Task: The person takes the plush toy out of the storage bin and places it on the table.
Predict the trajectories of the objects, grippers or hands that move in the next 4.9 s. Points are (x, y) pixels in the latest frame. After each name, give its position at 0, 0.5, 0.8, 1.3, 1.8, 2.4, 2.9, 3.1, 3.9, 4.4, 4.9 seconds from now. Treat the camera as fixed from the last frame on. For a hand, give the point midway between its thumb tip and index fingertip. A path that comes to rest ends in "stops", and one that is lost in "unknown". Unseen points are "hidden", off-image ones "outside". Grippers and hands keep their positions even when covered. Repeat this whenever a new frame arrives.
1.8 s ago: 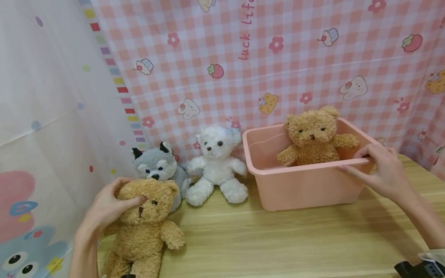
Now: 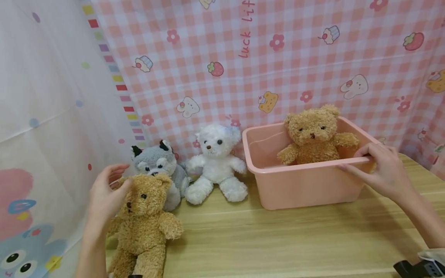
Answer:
left hand: (133, 169) (156, 164) (174, 164) (195, 159) (229, 155) (260, 151) (279, 143) (287, 138) (301, 128) (304, 133) (306, 145)

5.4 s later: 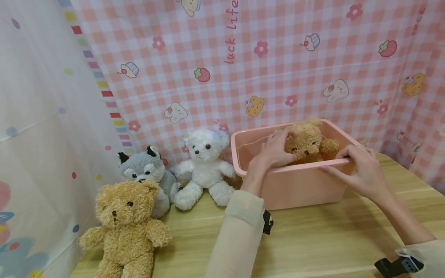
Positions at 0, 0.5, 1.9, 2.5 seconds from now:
tan teddy bear: (308, 153) (310, 153) (292, 124) (244, 118)
left hand: (292, 147) (292, 146) (252, 129) (197, 127)

